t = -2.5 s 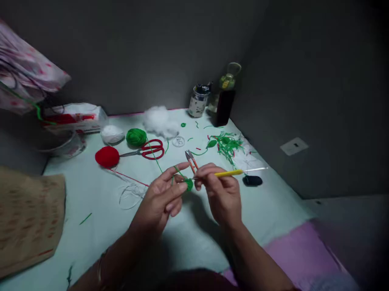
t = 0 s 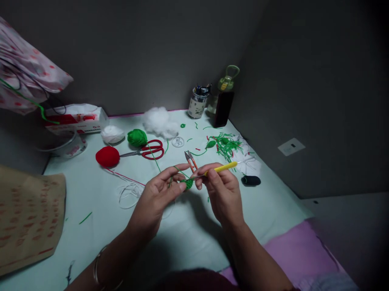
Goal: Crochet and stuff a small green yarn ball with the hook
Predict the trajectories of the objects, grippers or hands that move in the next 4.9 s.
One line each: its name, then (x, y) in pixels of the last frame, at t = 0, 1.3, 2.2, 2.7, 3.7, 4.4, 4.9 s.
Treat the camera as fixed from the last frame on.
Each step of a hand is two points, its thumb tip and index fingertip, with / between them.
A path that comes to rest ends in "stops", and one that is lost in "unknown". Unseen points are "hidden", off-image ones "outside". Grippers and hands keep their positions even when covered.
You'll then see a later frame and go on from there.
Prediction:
yellow-handled crochet hook: (224, 167) (217, 178) (231, 177) (231, 174) (212, 222) (225, 177) (229, 174)
small green crochet piece: (188, 184) (187, 185) (184, 182) (182, 180) (181, 179) (185, 184) (182, 179)
left hand: (187, 181)/(187, 166) (190, 183)/(190, 167) (185, 179)/(186, 165) (185, 178)/(187, 166) (183, 179)/(179, 163) (186, 180)/(186, 164) (184, 178)/(185, 164)
right hand: (209, 170)/(200, 174) (199, 176)/(191, 177) (210, 177)/(199, 179) (207, 175)/(199, 175) (191, 196)/(181, 190) (204, 177)/(194, 179) (207, 175)/(197, 176)

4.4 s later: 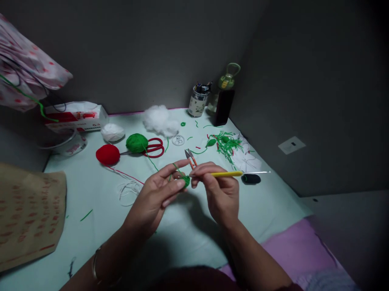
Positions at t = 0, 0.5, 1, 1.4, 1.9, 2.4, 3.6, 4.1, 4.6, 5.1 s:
yellow-handled crochet hook: (226, 174) (230, 171) (221, 171) (213, 176) (218, 199) (199, 184) (185, 167) (209, 169) (213, 169) (211, 163)
small green crochet piece: (185, 181) (183, 177) (187, 180) (181, 187) (182, 201) (175, 187) (153, 173) (180, 178) stops
green yarn ball: (137, 143) (137, 143) (137, 143) (137, 143) (132, 145) (132, 140) (127, 121) stops
left hand: (187, 177)/(187, 161) (185, 175)/(186, 161) (189, 176)/(188, 162) (181, 175)/(183, 179) (183, 186)/(185, 189) (178, 174)/(180, 180) (154, 158)/(159, 164) (184, 175)/(184, 160) (185, 174)/(183, 158) (186, 178)/(179, 157)
right hand: (204, 174)/(195, 176) (208, 172)/(198, 173) (200, 173)/(192, 172) (192, 178)/(190, 164) (143, 142)/(133, 142) (128, 151)/(131, 156) (175, 171)/(168, 154) (195, 172)/(191, 168) (197, 171)/(189, 170) (199, 164)/(192, 167)

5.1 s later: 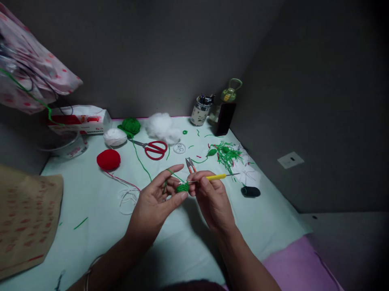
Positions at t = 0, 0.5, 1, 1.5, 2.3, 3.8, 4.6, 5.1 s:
yellow-handled crochet hook: (214, 177) (214, 178) (216, 179) (225, 199) (217, 222) (218, 179) (228, 186) (218, 192)
left hand: (188, 190)/(182, 167) (186, 189)/(180, 165) (184, 186)/(180, 165) (181, 187)/(179, 168) (183, 185)/(175, 166) (189, 189)/(182, 168) (185, 182)/(185, 169) (189, 185)/(183, 162)
right hand: (202, 177)/(195, 179) (201, 176)/(195, 179) (204, 176)/(196, 179) (201, 193)/(189, 194) (192, 200)/(181, 193) (201, 178)/(193, 179) (204, 183)/(197, 182) (196, 186)/(189, 185)

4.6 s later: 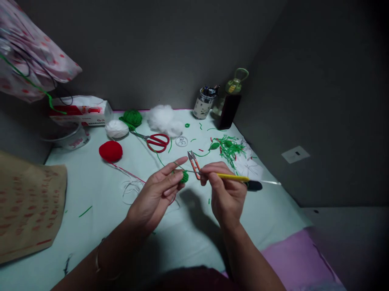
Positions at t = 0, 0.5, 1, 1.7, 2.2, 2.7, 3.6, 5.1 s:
yellow-handled crochet hook: (232, 177) (222, 182) (215, 197) (225, 166) (232, 179) (240, 184) (228, 171) (222, 181)
right hand: (207, 174)/(200, 172) (199, 177)/(191, 175) (197, 179)/(190, 174) (212, 166)/(203, 169) (209, 177)/(198, 178) (212, 178)/(202, 176) (209, 170)/(202, 170) (202, 175)/(194, 174)

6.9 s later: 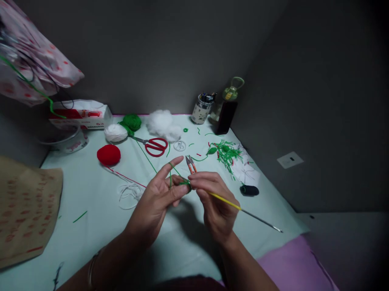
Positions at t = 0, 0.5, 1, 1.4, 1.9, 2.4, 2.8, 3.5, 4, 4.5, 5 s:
yellow-handled crochet hook: (224, 200) (227, 195) (228, 195) (233, 180) (232, 180) (226, 170) (202, 220) (230, 194) (224, 173) (232, 205) (228, 205)
small green crochet piece: (187, 185) (185, 183) (178, 183) (186, 184) (179, 181) (186, 184) (185, 182) (183, 184) (188, 188) (181, 185) (185, 187)
left hand: (192, 183)/(184, 158) (185, 178)/(182, 159) (184, 182)/(178, 159) (186, 180)/(184, 161) (183, 177)/(186, 165) (188, 180)/(190, 168) (188, 181)/(185, 163) (186, 179)/(190, 169) (189, 185)/(192, 170) (184, 184)/(184, 166) (186, 182)/(192, 169)
right hand: (198, 188)/(191, 184) (204, 185)/(196, 183) (202, 190)/(191, 186) (210, 177)/(201, 179) (208, 178)/(200, 180) (211, 172)/(202, 176) (189, 194)/(179, 188) (204, 186)/(196, 181) (210, 174)/(201, 178) (208, 196)/(197, 189) (203, 192)/(192, 187)

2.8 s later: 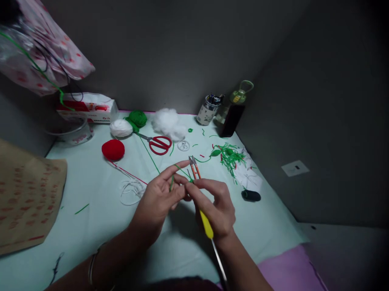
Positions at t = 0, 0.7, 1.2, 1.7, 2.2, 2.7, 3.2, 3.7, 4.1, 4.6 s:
yellow-handled crochet hook: (206, 223) (237, 199) (231, 177) (239, 210) (234, 210) (218, 221) (229, 189) (238, 180) (237, 188) (240, 184)
small green crochet piece: (190, 183) (188, 184) (194, 190) (186, 185) (190, 188) (192, 189) (193, 189) (196, 189) (188, 187) (190, 187)
left hand: (194, 183)/(191, 164) (192, 180)/(195, 171) (195, 187)/(198, 171) (189, 185)/(190, 167) (193, 183)/(197, 170) (195, 184)/(197, 167) (196, 187)/(197, 165) (197, 189)/(199, 172) (193, 187)/(192, 169) (192, 185)/(194, 166)
right hand: (194, 196)/(185, 189) (210, 188)/(203, 184) (217, 177)/(207, 180) (214, 199)/(205, 192) (208, 195)/(199, 189) (200, 196)/(193, 188) (207, 184)/(200, 183) (219, 179)/(210, 181) (215, 184)/(206, 186) (218, 183)/(209, 184)

